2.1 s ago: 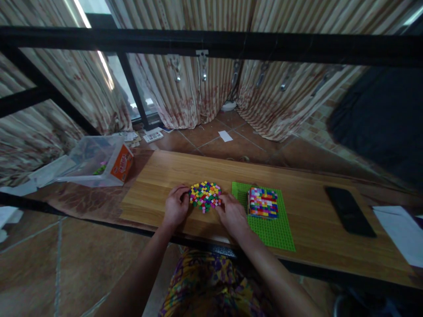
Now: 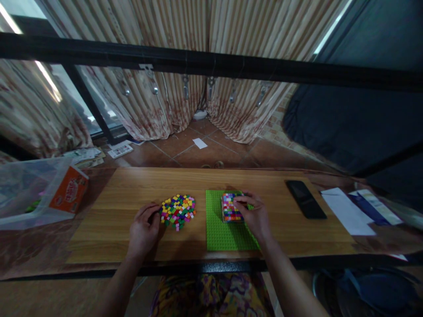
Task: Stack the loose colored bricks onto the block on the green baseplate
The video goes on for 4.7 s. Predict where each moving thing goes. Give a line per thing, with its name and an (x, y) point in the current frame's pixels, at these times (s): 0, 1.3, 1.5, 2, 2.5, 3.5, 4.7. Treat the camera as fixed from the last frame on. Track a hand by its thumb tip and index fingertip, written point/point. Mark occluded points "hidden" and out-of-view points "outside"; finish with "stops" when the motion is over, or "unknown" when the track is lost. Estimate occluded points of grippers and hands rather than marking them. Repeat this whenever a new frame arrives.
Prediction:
small pink toy brick: hidden hidden hidden hidden (187, 223) (235, 198) hidden
right hand: (235, 202)/(234, 201) (244, 199)/(244, 193) (236, 196)/(236, 192) (232, 195)/(232, 190) (189, 224)/(187, 224) (238, 199)/(235, 198) (235, 194)/(237, 188)

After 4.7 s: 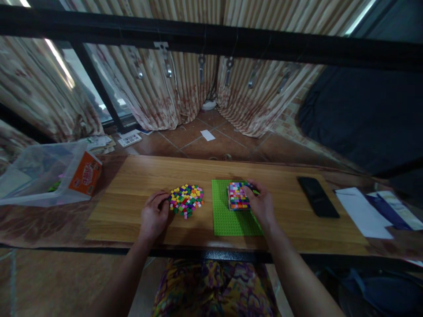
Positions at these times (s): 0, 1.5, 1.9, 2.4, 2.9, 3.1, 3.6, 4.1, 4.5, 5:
small toy brick: hidden (190, 212) (195, 208) (253, 195) (247, 192) (245, 193) hidden hidden hidden hidden
right hand: (244, 187)/(246, 181) (192, 213)/(187, 214) (199, 211)/(195, 210) (255, 198)/(252, 195) (250, 192)/(250, 196) (249, 192)/(249, 198) (251, 189)/(251, 193) (247, 185)/(248, 181) (246, 186)/(246, 183) (218, 209)/(215, 205)

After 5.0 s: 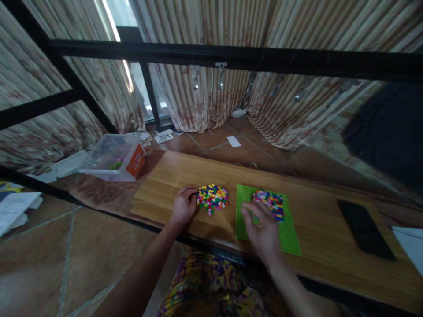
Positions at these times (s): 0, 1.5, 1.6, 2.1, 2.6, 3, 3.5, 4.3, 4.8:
small toy brick: hidden (281, 204) (278, 201) (273, 198) hidden hidden hidden hidden hidden
small light pink toy brick: hidden (209, 209) (209, 209) (209, 209) (209, 209) (209, 209) (206, 211) (277, 208) (268, 201)
right hand: (245, 211)/(242, 206) (283, 207)/(276, 205) (281, 203)/(274, 202) (275, 200)/(271, 200) (273, 199)/(272, 201) (252, 211)/(247, 210) (208, 212)/(207, 211) (278, 213)/(272, 209) (272, 202)/(268, 201)

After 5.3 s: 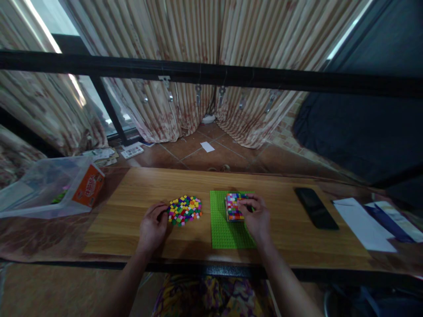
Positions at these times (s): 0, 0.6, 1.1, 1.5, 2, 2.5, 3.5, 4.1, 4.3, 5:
small orange toy brick: hidden hidden (200, 214) (219, 224) (249, 202) (246, 199) hidden hidden hidden hidden
right hand: (241, 203)/(239, 204) (229, 211)/(225, 210) (201, 216)/(198, 217) (221, 225)/(219, 225) (253, 204)/(248, 203) (250, 202)/(245, 200) (245, 196)/(244, 193) (235, 204)/(235, 198) (204, 220)/(200, 217) (237, 216)/(234, 213)

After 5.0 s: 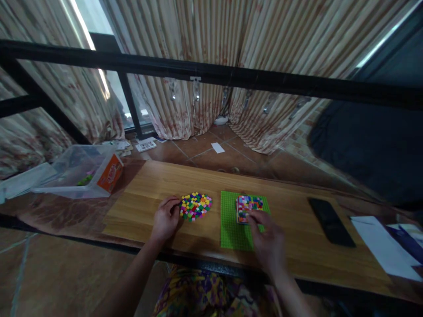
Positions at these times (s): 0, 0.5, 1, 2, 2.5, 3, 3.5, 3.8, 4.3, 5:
small toy brick: (247, 213) (258, 207) hidden hidden hidden hidden hidden hidden hidden hidden
small toy brick: hidden hidden hidden hidden (201, 217) (203, 217) (225, 219) (269, 210) (260, 203) (259, 204)
right hand: (249, 217)/(246, 214) (260, 209)/(263, 196) (267, 206)/(270, 199) (260, 204)/(261, 200) (205, 221)/(198, 219) (205, 221)/(202, 224) (227, 223)/(223, 222) (270, 212)/(268, 210) (262, 206)/(261, 204) (260, 205)/(261, 203)

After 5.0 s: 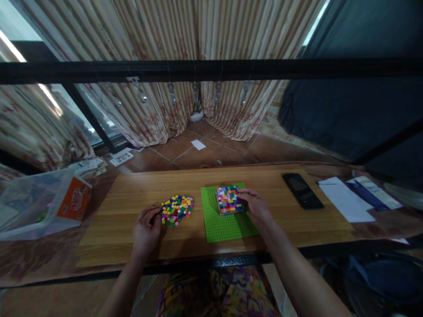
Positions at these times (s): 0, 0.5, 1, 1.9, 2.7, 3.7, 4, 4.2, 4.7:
small toy brick: hidden hidden (186, 215) (236, 203) (238, 191) hidden hidden hidden hidden
right hand: (237, 194)/(239, 192) (228, 203)/(228, 201) (189, 218)/(185, 219) (239, 206)/(234, 204) (240, 193)/(238, 192) (241, 191)/(241, 186) (240, 192)/(241, 188) (216, 206)/(210, 204) (191, 212)/(187, 213)

